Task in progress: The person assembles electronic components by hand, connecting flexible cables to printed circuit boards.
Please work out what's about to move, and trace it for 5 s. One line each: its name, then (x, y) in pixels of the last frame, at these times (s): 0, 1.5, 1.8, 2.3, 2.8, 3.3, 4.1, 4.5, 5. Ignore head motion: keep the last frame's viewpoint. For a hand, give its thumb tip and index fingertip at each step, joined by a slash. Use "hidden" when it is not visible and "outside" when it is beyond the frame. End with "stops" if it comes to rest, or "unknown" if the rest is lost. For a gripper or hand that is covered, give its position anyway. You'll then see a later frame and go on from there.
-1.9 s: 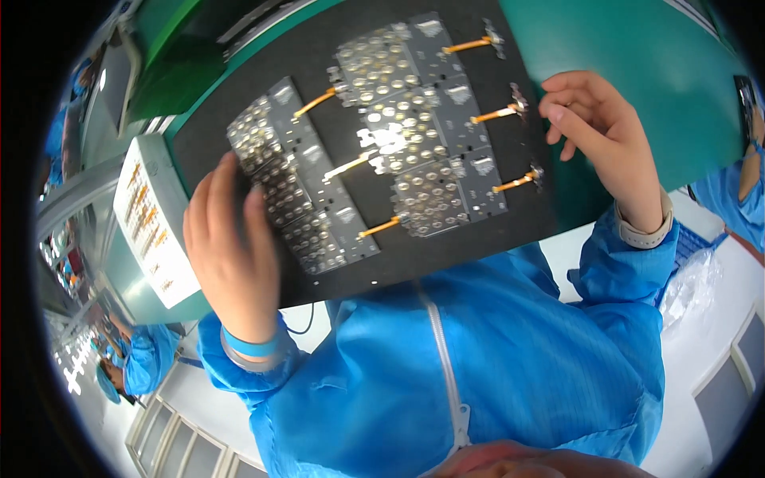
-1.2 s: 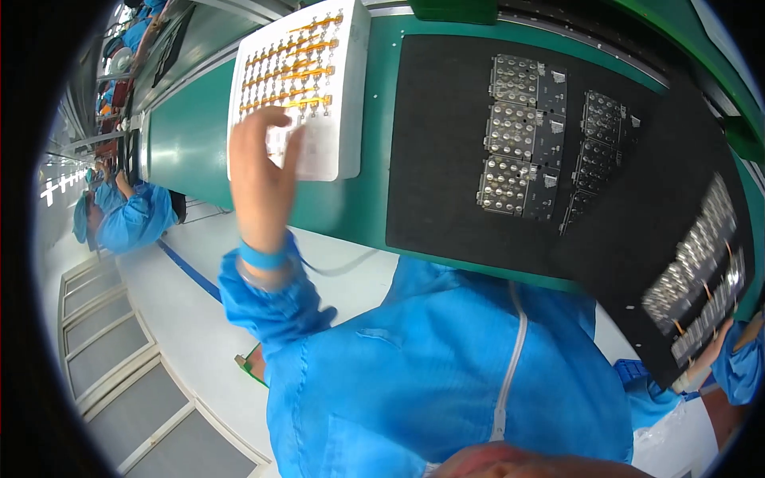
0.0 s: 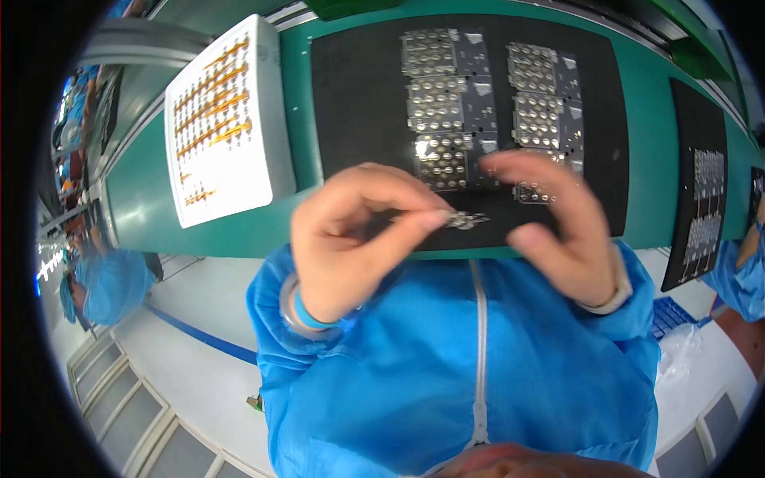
orange flex cable: (460, 220) (511, 173) stops
orange flex cable: hidden (514, 168) (516, 168) (558, 147) (512, 150) (508, 114) stops
orange flex cable: hidden (528, 206) (530, 208) (566, 184) (522, 195) (528, 161) (529, 167) (531, 168) (505, 82)
left hand: (430, 221)/(423, 203) (454, 221)/(479, 176) (456, 220)/(483, 175) (450, 202)/(482, 164) (466, 171)/(482, 143) (440, 141)/(454, 116) (440, 159)/(483, 120) (446, 156)/(489, 124) (466, 82)/(474, 57)
right hand: (507, 238)/(507, 167) (519, 173)/(525, 183) (519, 175)/(527, 183) (564, 155)/(566, 160) (519, 162)/(519, 167) (515, 121)/(526, 132) (514, 126)/(526, 140) (528, 128)/(536, 133) (513, 76)/(497, 53)

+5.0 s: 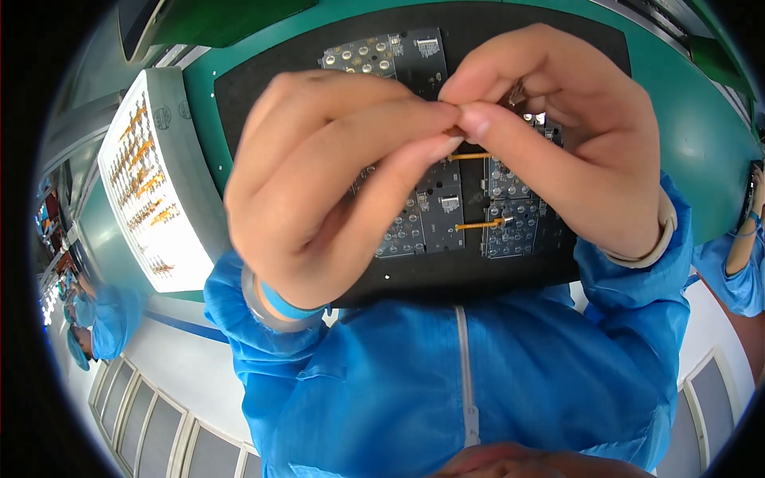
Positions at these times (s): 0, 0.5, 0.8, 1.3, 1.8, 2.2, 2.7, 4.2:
orange flex cable: (469, 125) (441, 109) (477, 70) (471, 77) (471, 75) (476, 69) (445, 58) (445, 58)
left hand: (409, 142)/(417, 111) (391, 131)/(402, 103) (347, 107)/(345, 102) (382, 128)/(420, 76) (382, 128)/(430, 76) (423, 132)/(442, 73) (169, 219)/(154, 209) (538, 315)/(553, 302)
right hand: (479, 125)/(455, 93) (470, 126)/(463, 107) (483, 86)/(479, 71) (479, 86)/(474, 75) (480, 84)/(475, 73) (488, 77)/(484, 61) (608, 90)/(604, 84) (558, 306)/(544, 306)

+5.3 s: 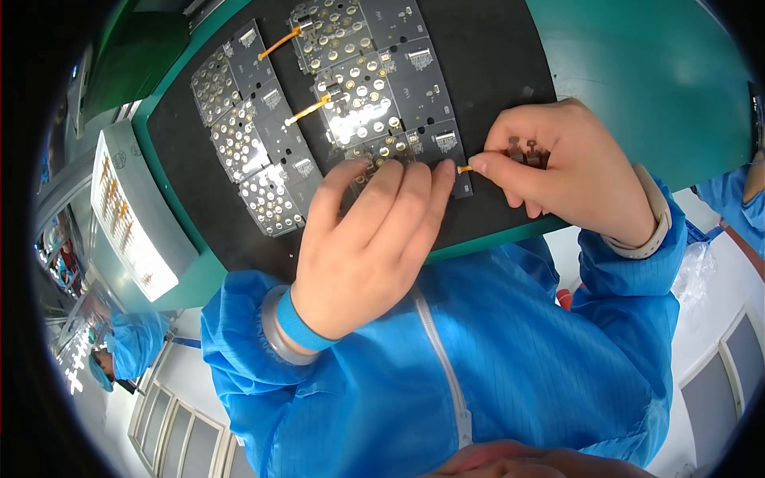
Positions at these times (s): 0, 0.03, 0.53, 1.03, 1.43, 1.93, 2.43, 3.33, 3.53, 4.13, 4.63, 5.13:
orange flex cable: (526, 153) (526, 153) (535, 188) (496, 170) (468, 104) (463, 102) (458, 101) (448, 101) stops
orange flex cable: (534, 157) (534, 157) (564, 178) (535, 155) (520, 89) (513, 86) (484, 60) (408, 6) (392, 31) (431, 13) (430, 34) (430, 33)
left hand: (411, 225)/(434, 170) (412, 226)/(435, 171) (421, 205)/(457, 156) (451, 199)/(457, 165) (414, 214)/(406, 188) (390, 171)/(412, 115) (387, 173)/(419, 111) (257, 33)/outside (340, 64)/(351, 19) (311, 44)/(307, 31) (344, 82)/(375, 30) (346, 91)/(386, 31)
right hand: (481, 163)/(500, 177) (481, 164)/(500, 177) (546, 190)/(542, 189) (506, 176)/(505, 178) (478, 103)/(495, 111) (466, 97)/(489, 111) unknown

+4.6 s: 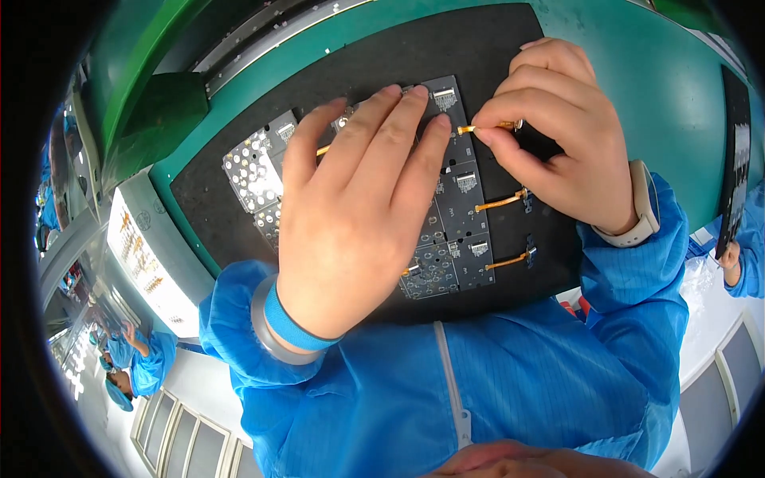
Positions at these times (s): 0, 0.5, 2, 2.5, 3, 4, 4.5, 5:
black foam tray with circuit boards: (380, 191) (380, 191) (649, 121) (693, 124) (596, 234) hidden hidden hidden
black foam tray with circuit boards: hidden hidden (127, 315) (127, 315) (127, 315) (136, 302) (176, 299) (188, 310)
orange flex cable: (508, 262) (508, 262) (668, 207) hidden hidden hidden hidden hidden
orange flex cable: (500, 202) (500, 202) (686, 188) hidden hidden hidden hidden hidden
orange flex cable: (485, 127) (486, 126) (701, 172) hidden hidden hidden hidden hidden
left hand: (399, 170)/(436, 123) (402, 181)/(446, 124) (172, 295)/(158, 289) (170, 275)/(160, 277) (155, 277)/(149, 292) (169, 311)/(168, 317) (235, 353)/(233, 351) (223, 356)/(214, 345)
right hand: (495, 132)/(496, 122) (491, 130)/(491, 123) (714, 171)/(702, 157) (732, 178)/(738, 192) (368, 145)/(319, 129) (354, 157)/(309, 142) (347, 147)/(304, 130) (319, 149)/(285, 134)

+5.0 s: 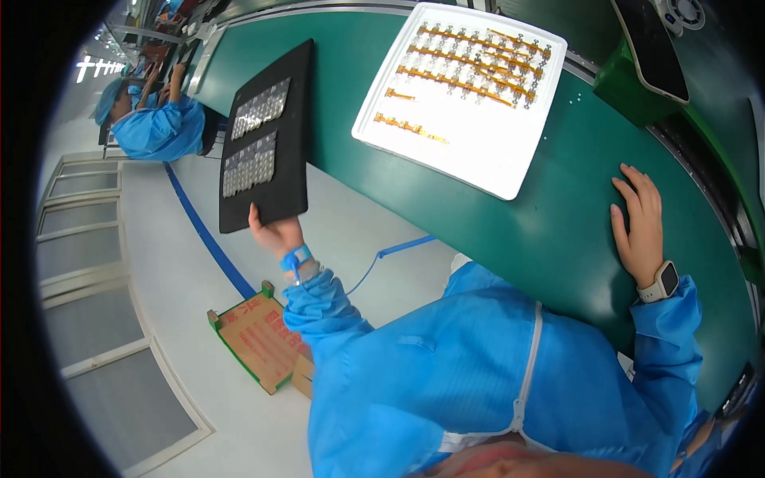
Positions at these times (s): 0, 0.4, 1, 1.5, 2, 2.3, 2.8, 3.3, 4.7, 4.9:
black foam tray with circuit boards: (265, 137) (282, 192) (587, 260) (597, 252) (579, 244) stops
orange flex cable: hidden hidden hidden (390, 137) (382, 138) (373, 132) (529, 246) (585, 304) (593, 297) (588, 291)
orange flex cable: hidden hidden hidden hidden hidden hidden (527, 245) (582, 306) (589, 297) (622, 304)
orange flex cable: hidden hidden hidden hidden hidden hidden (541, 252) (596, 313) (598, 302) (628, 309)
orange flex cable: hidden hidden hidden hidden hidden hidden (531, 247) (579, 318) (603, 310) (606, 308)
left hand: (249, 208)/(254, 190) (225, 327)/(212, 315) (457, 203)/(489, 202) (380, 144)/(381, 130) (376, 147)/(377, 134) (381, 138)/(381, 130) (514, 227)/(516, 217) (557, 300)/(572, 289) (543, 294)/(574, 286) (542, 288)/(572, 277)
right hand: (618, 208)/(617, 181) (612, 209)/(610, 186) (696, 292)/(689, 264) (688, 287)/(686, 272) (694, 292)/(700, 275) (701, 303)/(708, 286) (628, 320)/(640, 293) (588, 315)/(580, 314) (595, 305)/(592, 315) (627, 308)/(622, 314)

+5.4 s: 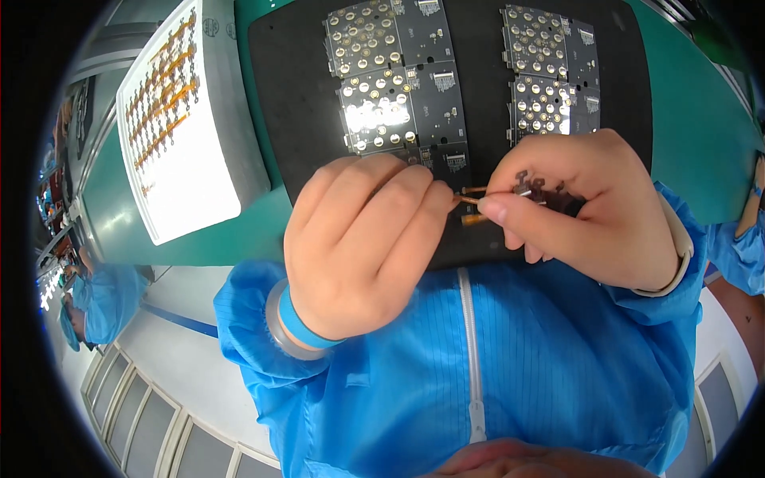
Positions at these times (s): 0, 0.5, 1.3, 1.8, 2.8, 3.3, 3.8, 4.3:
orange flex cable: (478, 201) (472, 113) stops
orange flex cable: (480, 219) (481, 120) (516, 151) (441, 82) (441, 22) stops
orange flex cable: (532, 191) (525, 107) (540, 167) (499, 99) (489, 30) (537, 123) (570, 116) (576, 85)
left hand: (424, 211)/(432, 191) (391, 159)/(415, 107) (392, 157)/(421, 110) (399, 113)/(406, 89) (368, 99)/(423, 41) (502, 119)/(530, 81) (540, 108)/(564, 86) (519, 96)/(558, 56)
right hand: (494, 201)/(498, 207) (481, 104)/(494, 127) (536, 172)/(535, 160) (468, 98)/(473, 102) (447, 34)/(468, 46) (556, 113)/(509, 50) (602, 111)/(610, 98) (590, 82)/(599, 81)

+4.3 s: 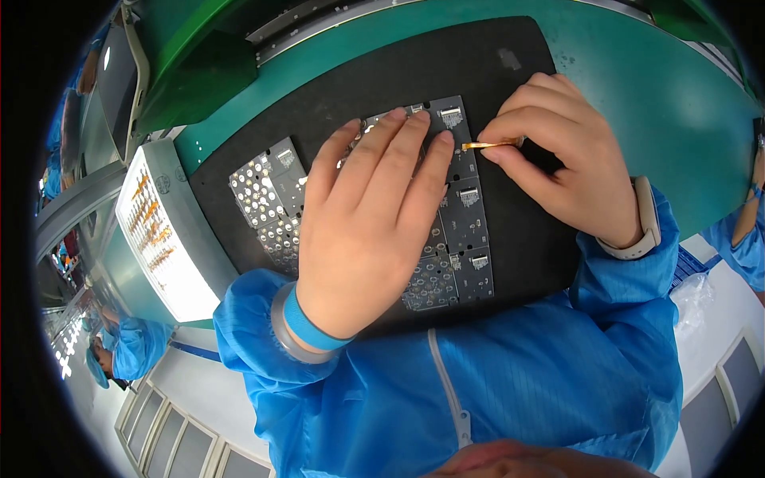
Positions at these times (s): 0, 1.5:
orange flex cable: (490, 145) (538, 106)
left hand: (415, 191)/(444, 140) (178, 264)/(162, 254)
right hand: (496, 149)/(504, 146) (572, 74)/(558, 63)

